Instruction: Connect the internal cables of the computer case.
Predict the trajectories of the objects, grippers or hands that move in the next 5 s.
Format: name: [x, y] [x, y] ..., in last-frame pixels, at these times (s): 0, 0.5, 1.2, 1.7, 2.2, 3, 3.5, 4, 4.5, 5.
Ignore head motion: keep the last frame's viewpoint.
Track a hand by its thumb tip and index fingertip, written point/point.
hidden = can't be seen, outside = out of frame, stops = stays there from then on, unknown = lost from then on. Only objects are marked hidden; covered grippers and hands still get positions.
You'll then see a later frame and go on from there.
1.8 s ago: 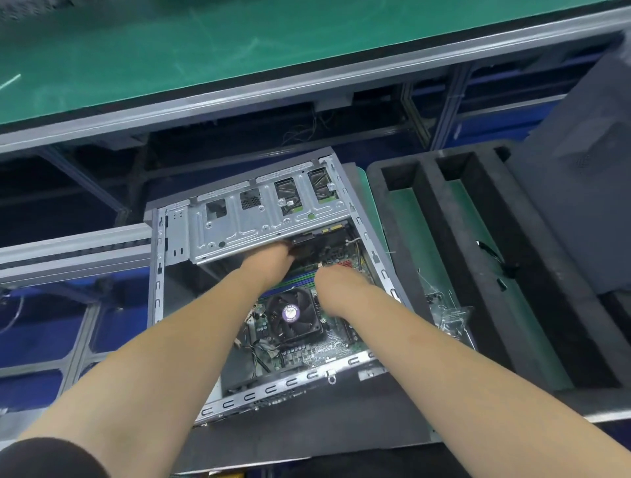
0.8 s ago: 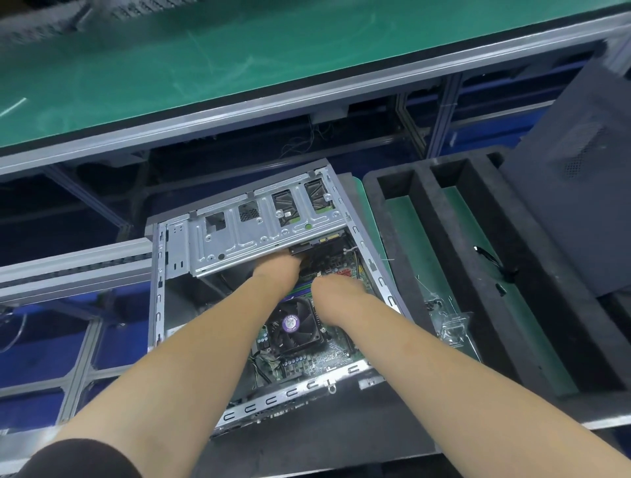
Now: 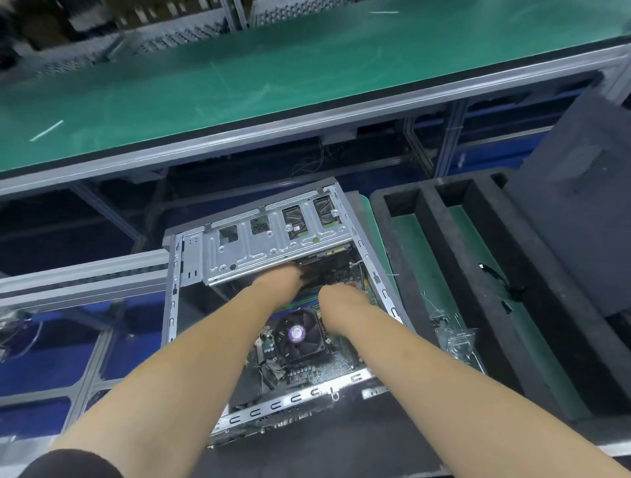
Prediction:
black and yellow power cable bundle: [307, 268] [290, 271] [293, 271] [280, 272] [278, 272] [289, 270] [298, 269] stops
left hand: [295, 276]/[294, 280] [274, 294]/[262, 286] [286, 279]/[275, 287] [227, 324]/[229, 332] [239, 320]/[231, 318] [265, 288]/[261, 295] [290, 285]/[282, 279] [286, 278]/[282, 275] [284, 282]/[282, 272] [286, 281]/[282, 270]

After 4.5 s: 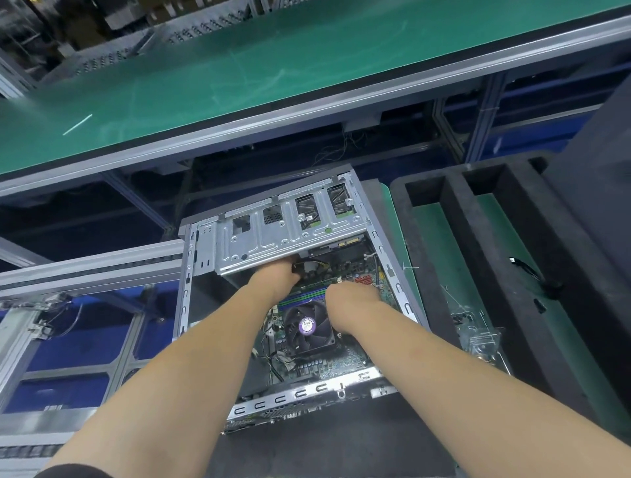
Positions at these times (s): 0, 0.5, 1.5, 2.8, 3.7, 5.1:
left hand: [297, 273]/[295, 263] [299, 272]/[295, 261] [299, 273]/[293, 265] [302, 275]/[297, 268] [297, 271]/[289, 267] [268, 295]/[295, 269]

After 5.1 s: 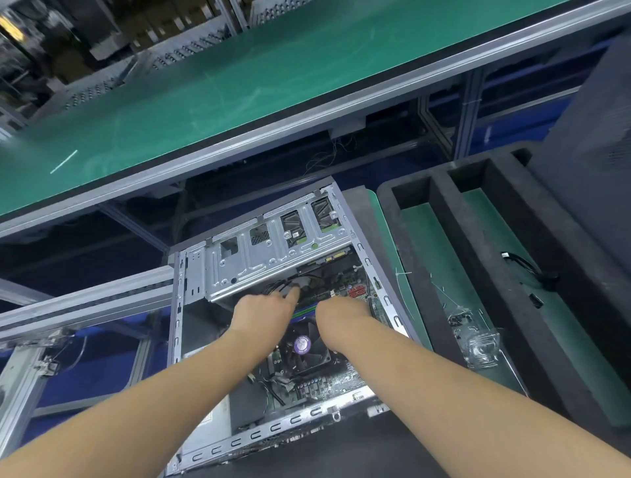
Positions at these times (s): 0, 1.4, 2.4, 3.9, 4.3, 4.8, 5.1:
left hand: [261, 316]/[287, 286] [295, 308]/[304, 301] [299, 287]/[295, 293] [276, 296]/[285, 297] [280, 293]/[290, 291] [280, 294]/[290, 293] [294, 285]/[288, 284]

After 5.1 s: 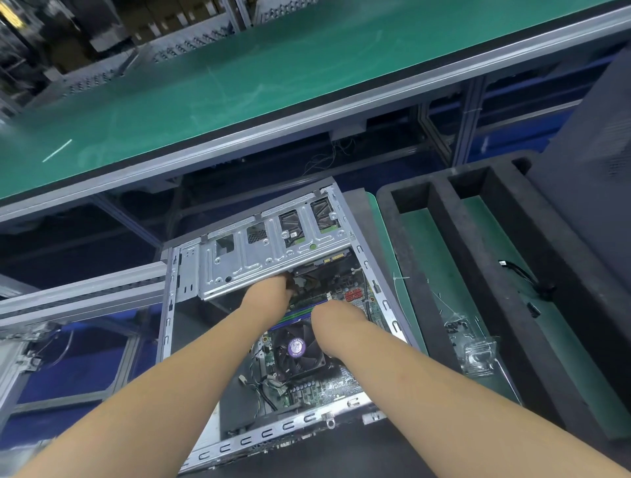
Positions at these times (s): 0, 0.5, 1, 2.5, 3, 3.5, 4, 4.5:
black and yellow power cable bundle: [296, 281] [297, 282] [305, 275] [312, 269] [270, 286] stops
black SATA cable with white label: [520, 272] [520, 272] [520, 272] [520, 272] [520, 272] [536, 220] [429, 48] [324, 150]
black multi-wire drive cable: [544, 292] [544, 292] [544, 292] [544, 292] [544, 292] [575, 239] [458, 151] [345, 248]
left hand: [290, 287]/[284, 285] [271, 295]/[282, 291] [283, 283]/[282, 279] [313, 290]/[319, 299] [512, 242]/[523, 254] [488, 227]/[490, 218] [409, 161]/[400, 153] [319, 150]/[364, 185]
right hand: [333, 333]/[326, 326] [332, 334]/[325, 330] [336, 329]/[327, 332] [329, 288]/[332, 295] [533, 270]/[528, 264] [491, 198]/[507, 206] [439, 22]/[454, 49] [343, 170]/[351, 188]

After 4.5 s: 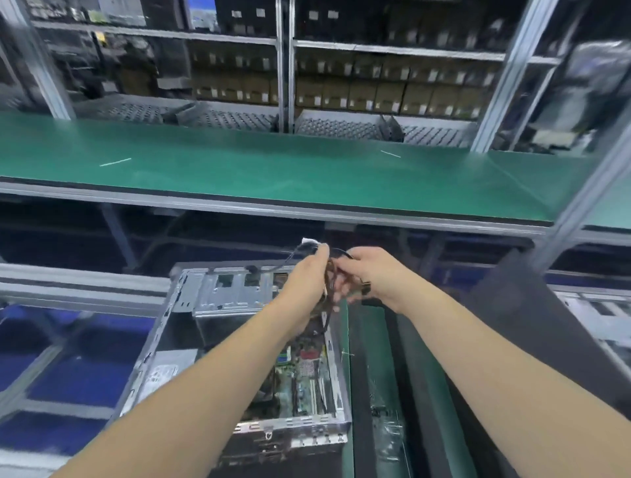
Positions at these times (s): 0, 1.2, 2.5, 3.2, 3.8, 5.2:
black SATA cable with white label: [330, 248] [454, 211] [339, 268] [274, 367] [278, 348] [278, 347]
black multi-wire drive cable: [323, 306] [415, 355] [384, 386] stops
left hand: [326, 245]/[345, 273] [423, 333]/[428, 329] [308, 245]/[311, 251] [240, 324]/[252, 327] [262, 321]/[274, 328] [263, 324]/[271, 333]
right hand: [335, 260]/[336, 272] [462, 219]/[443, 221] [348, 239]/[339, 247] [300, 338]/[289, 343] [303, 334]/[290, 336] [302, 328]/[289, 329]

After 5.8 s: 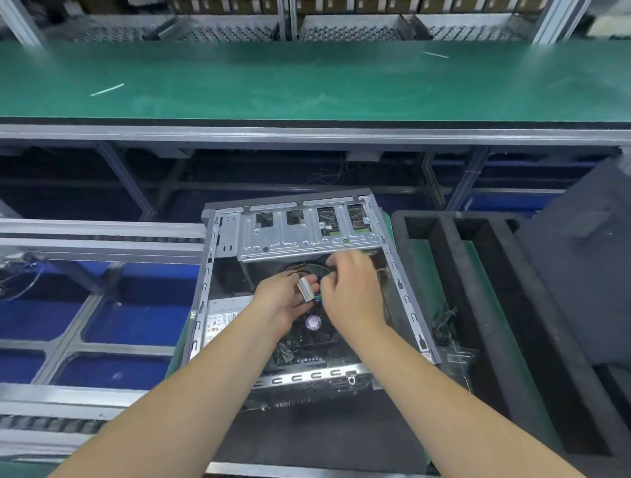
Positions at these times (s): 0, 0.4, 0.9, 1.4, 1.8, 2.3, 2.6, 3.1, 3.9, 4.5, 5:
black SATA cable with white label: [315, 289] [316, 286] [324, 281] [353, 319] [365, 310] stops
left hand: [296, 278]/[303, 274] [301, 270]/[299, 264] [306, 283]/[321, 263] [322, 289]/[330, 281] [346, 287]/[359, 283] [346, 283]/[355, 288] [341, 283]/[351, 286] [348, 284]/[352, 287] [345, 289]/[354, 284] [355, 284]/[350, 289] [352, 290]/[354, 291]
right hand: [332, 273]/[330, 266] [318, 302]/[315, 278] [332, 304]/[334, 287] [388, 245]/[380, 234] [406, 248]/[401, 253] [390, 243]/[395, 250] [395, 244]/[397, 256] stops

